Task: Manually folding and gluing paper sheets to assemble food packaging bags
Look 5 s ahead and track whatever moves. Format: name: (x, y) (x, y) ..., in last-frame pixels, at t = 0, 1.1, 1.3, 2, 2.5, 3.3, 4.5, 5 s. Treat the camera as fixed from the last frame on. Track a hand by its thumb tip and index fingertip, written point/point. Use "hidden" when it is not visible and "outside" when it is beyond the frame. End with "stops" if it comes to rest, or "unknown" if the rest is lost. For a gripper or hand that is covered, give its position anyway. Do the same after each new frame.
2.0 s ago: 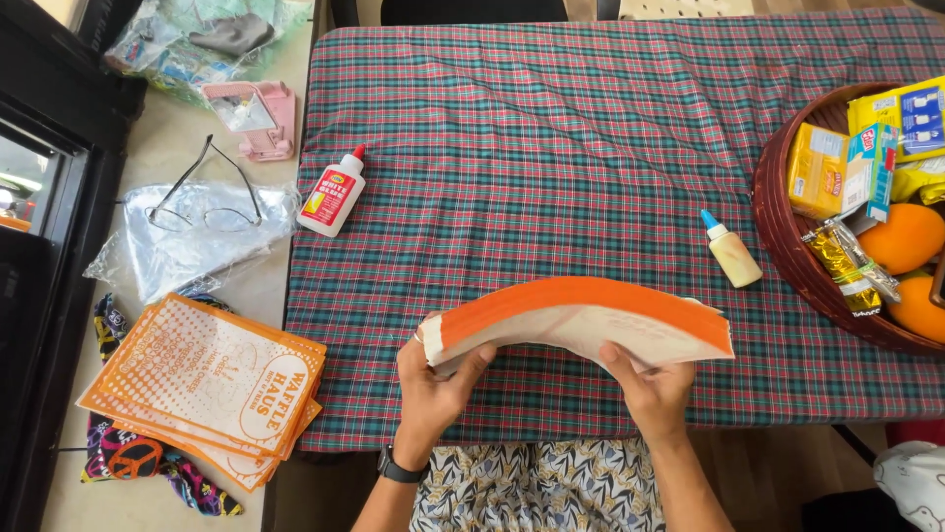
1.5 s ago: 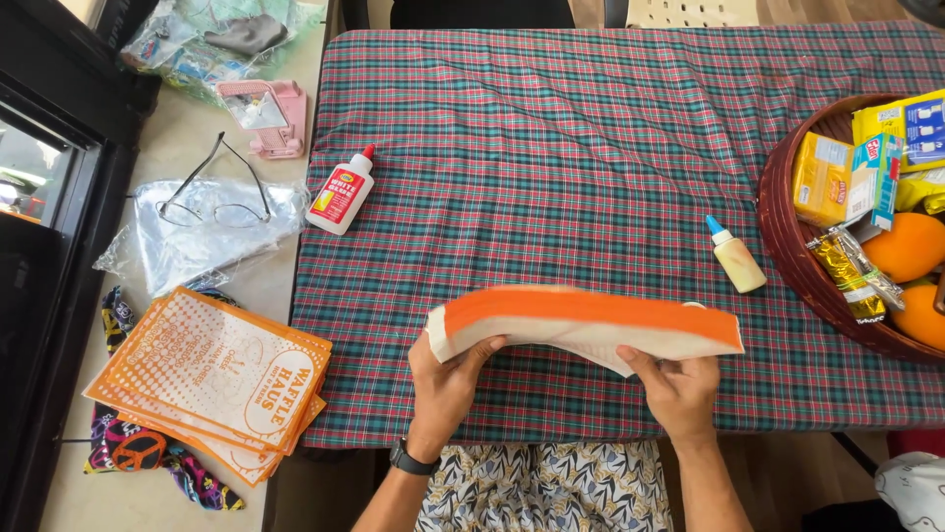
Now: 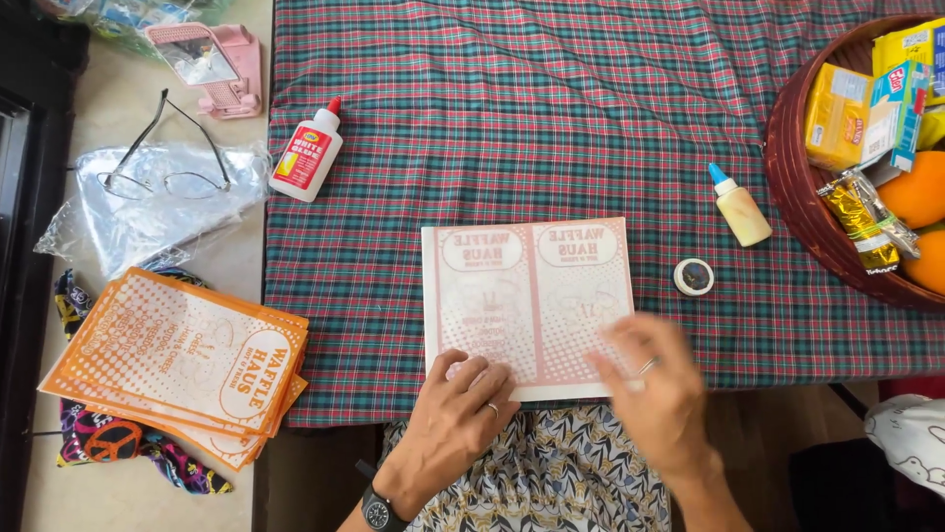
left hand: (520, 393)/(507, 386) (518, 396)/(507, 393) (519, 394)/(507, 390) (519, 394)/(506, 390) (521, 397)/(505, 388) (520, 401)/(503, 393) (509, 397)/(506, 382) (454, 411)/(446, 387)
right hand: (584, 359)/(606, 329) (542, 407)/(542, 384) (544, 401)/(543, 383) (539, 407)/(542, 385) (538, 398)/(542, 384) (539, 398)/(543, 382) (523, 392)/(529, 386) (528, 393)/(529, 384)

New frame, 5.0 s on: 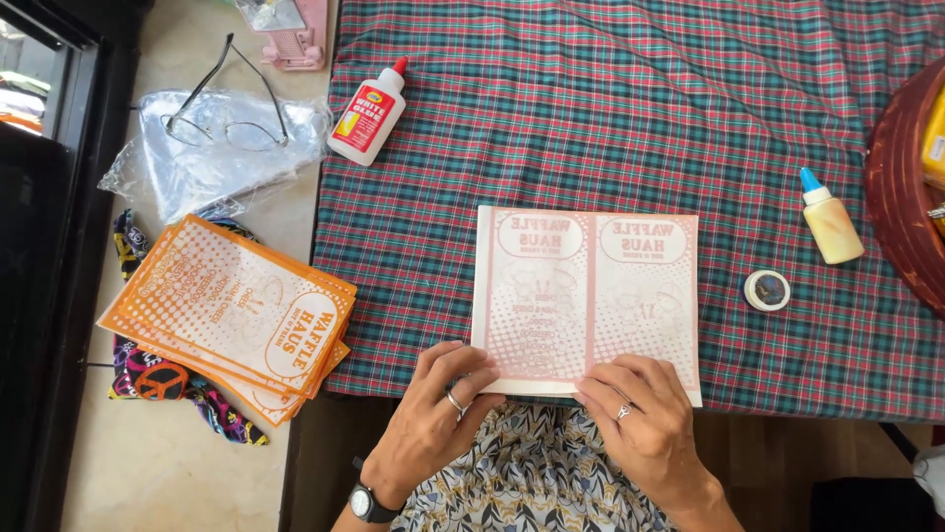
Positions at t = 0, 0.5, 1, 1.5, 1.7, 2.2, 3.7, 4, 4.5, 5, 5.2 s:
left hand: (501, 398)/(497, 373) (496, 396)/(481, 386) (500, 392)/(486, 380) (501, 375)/(484, 383) (501, 373)/(487, 382) (501, 374)/(482, 382) (502, 384)/(523, 372) (514, 418)/(527, 381) (528, 418)/(568, 385) (513, 404)/(583, 385) (508, 405)/(584, 385)
right hand: (577, 389)/(580, 380) (577, 393)/(582, 380) (579, 390)/(587, 384) (579, 387)/(595, 383) (579, 388)/(593, 383) (580, 389)/(595, 381) (578, 384)/(596, 384) (577, 383)/(599, 382) (604, 390)/(615, 381) (601, 386)/(620, 385) (626, 395)/(639, 388)

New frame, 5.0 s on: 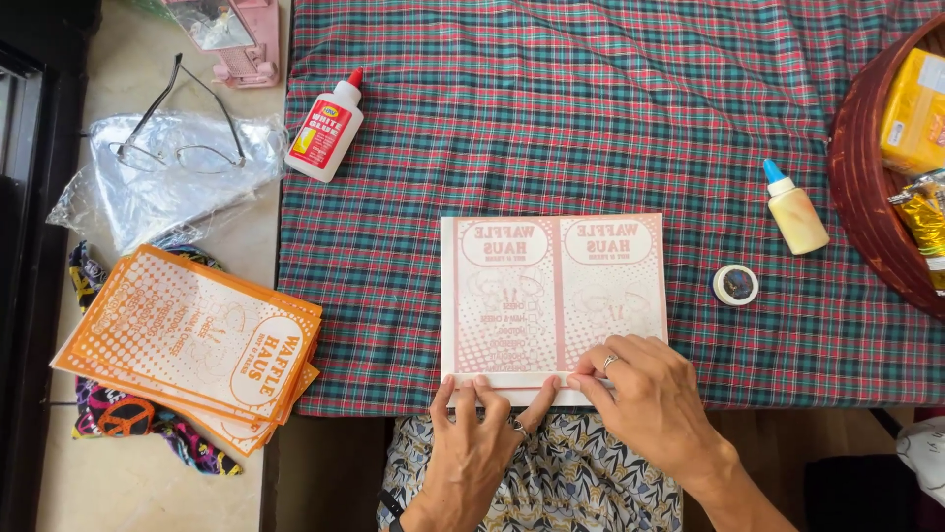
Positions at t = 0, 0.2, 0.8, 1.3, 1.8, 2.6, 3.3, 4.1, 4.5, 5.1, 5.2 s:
small round white lid with dark center: (735, 285) (735, 285) (735, 285) (735, 285) (735, 285) (587, 396) (616, 392) (532, 390) (495, 394) hidden hidden
left hand: (487, 403)/(553, 380) (483, 404)/(553, 380) (489, 401)/(566, 381) (491, 402)/(569, 384) (484, 405)/(566, 382) (510, 421)/(560, 380) (511, 419)/(565, 375) (513, 422)/(513, 382) (499, 405)/(514, 383) (539, 424)/(517, 394) (505, 422)/(480, 395)
right hand: (572, 380)/(591, 377) (596, 387)/(608, 379) (602, 386)/(628, 385) (615, 385)/(632, 378) (652, 379)/(670, 358) (577, 417)/(585, 374) (603, 409)/(617, 371) (525, 412)/(528, 373) (502, 388)/(500, 358) (559, 404)/(555, 391) (558, 404)/(552, 388)

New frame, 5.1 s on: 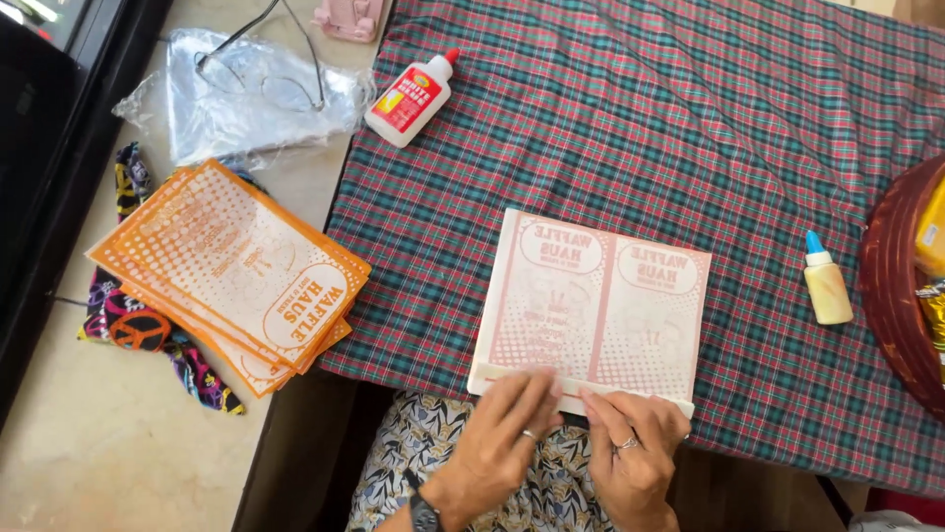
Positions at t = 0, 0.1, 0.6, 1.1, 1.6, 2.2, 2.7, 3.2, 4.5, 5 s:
single Waffle Haus printed sheet: (602, 312) (601, 316) (602, 308) (600, 314) (601, 314) (619, 306) (583, 297) (587, 282) stops
left hand: (568, 422)/(556, 388) (531, 415)/(522, 381) (489, 385)/(502, 368) (464, 355)/(465, 326) (480, 375)/(489, 371) (516, 358)/(534, 329) (571, 404)/(578, 384) (592, 396)/(598, 384) (642, 381)/(622, 381) (639, 381)/(618, 378)
right hand: (588, 408)/(587, 394) (587, 408)/(585, 391) (589, 407)/(587, 390) (586, 405)/(585, 390) (582, 405)/(582, 390) (586, 370)/(586, 363) (651, 376)/(650, 357) (653, 406)/(663, 392) (665, 391)/(669, 394) (663, 390)/(668, 394)

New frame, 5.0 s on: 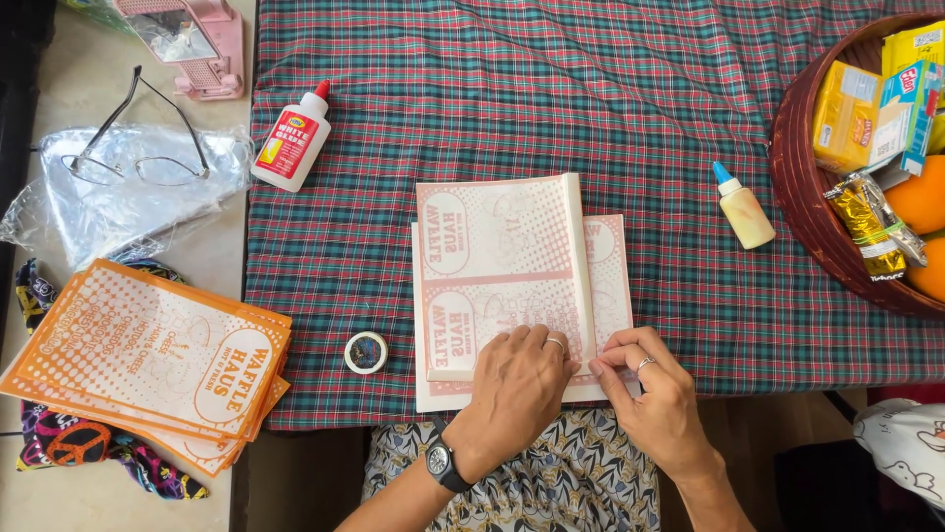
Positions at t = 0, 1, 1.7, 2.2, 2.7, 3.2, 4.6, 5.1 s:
small round white lid with dark center: (365, 352) (365, 352) (365, 352) (365, 352) (365, 352) (365, 352) (450, 382) (441, 395)
left hand: (575, 359)/(555, 362) (572, 358)/(559, 352) (505, 368)/(478, 380) (455, 379)/(436, 384) (454, 376)/(435, 383) (443, 377)/(437, 375) (434, 395)/(449, 364) (450, 408)/(433, 378)
right hand: (595, 364)/(601, 366) (610, 398)/(597, 390) (541, 423)/(548, 375) (544, 420)/(552, 372) (545, 415)/(537, 378) (552, 409)/(537, 378) stops

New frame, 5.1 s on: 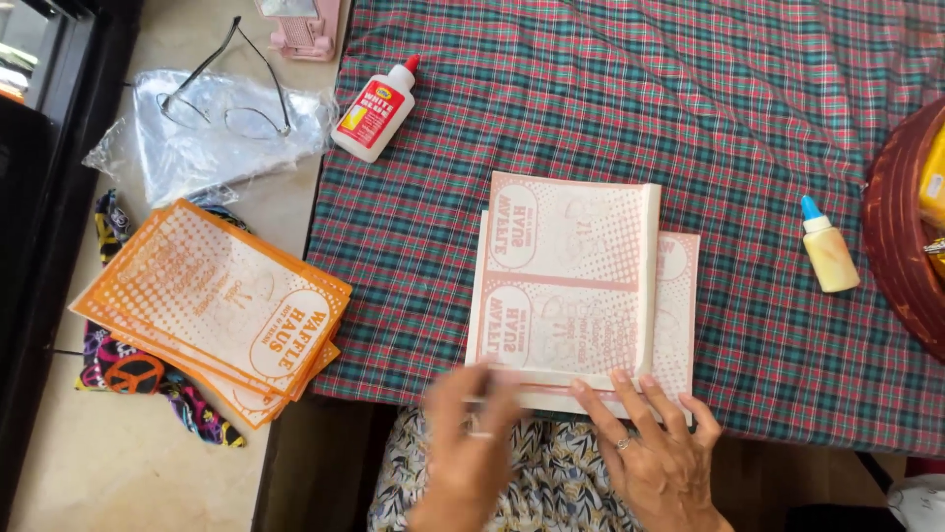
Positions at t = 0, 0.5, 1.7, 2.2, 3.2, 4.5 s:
single Waffle Haus printed sheet: (569, 282) (561, 285) (563, 279) (561, 284) (551, 289) (523, 369)
small round white lid with dark center: (484, 384) (576, 398) (550, 383) (606, 384) (717, 385) (678, 262)
left hand: (497, 399)/(483, 366) (590, 411)/(587, 394) (558, 397)/(569, 374) (582, 415)/(591, 380) (573, 429)/(545, 390) (596, 497)/(586, 497)
right hand: (596, 419)/(582, 386) (649, 434)/(645, 385) (662, 425)/(644, 382) (615, 442)/(608, 391) (690, 389)/(711, 375) (653, 272)/(678, 250)

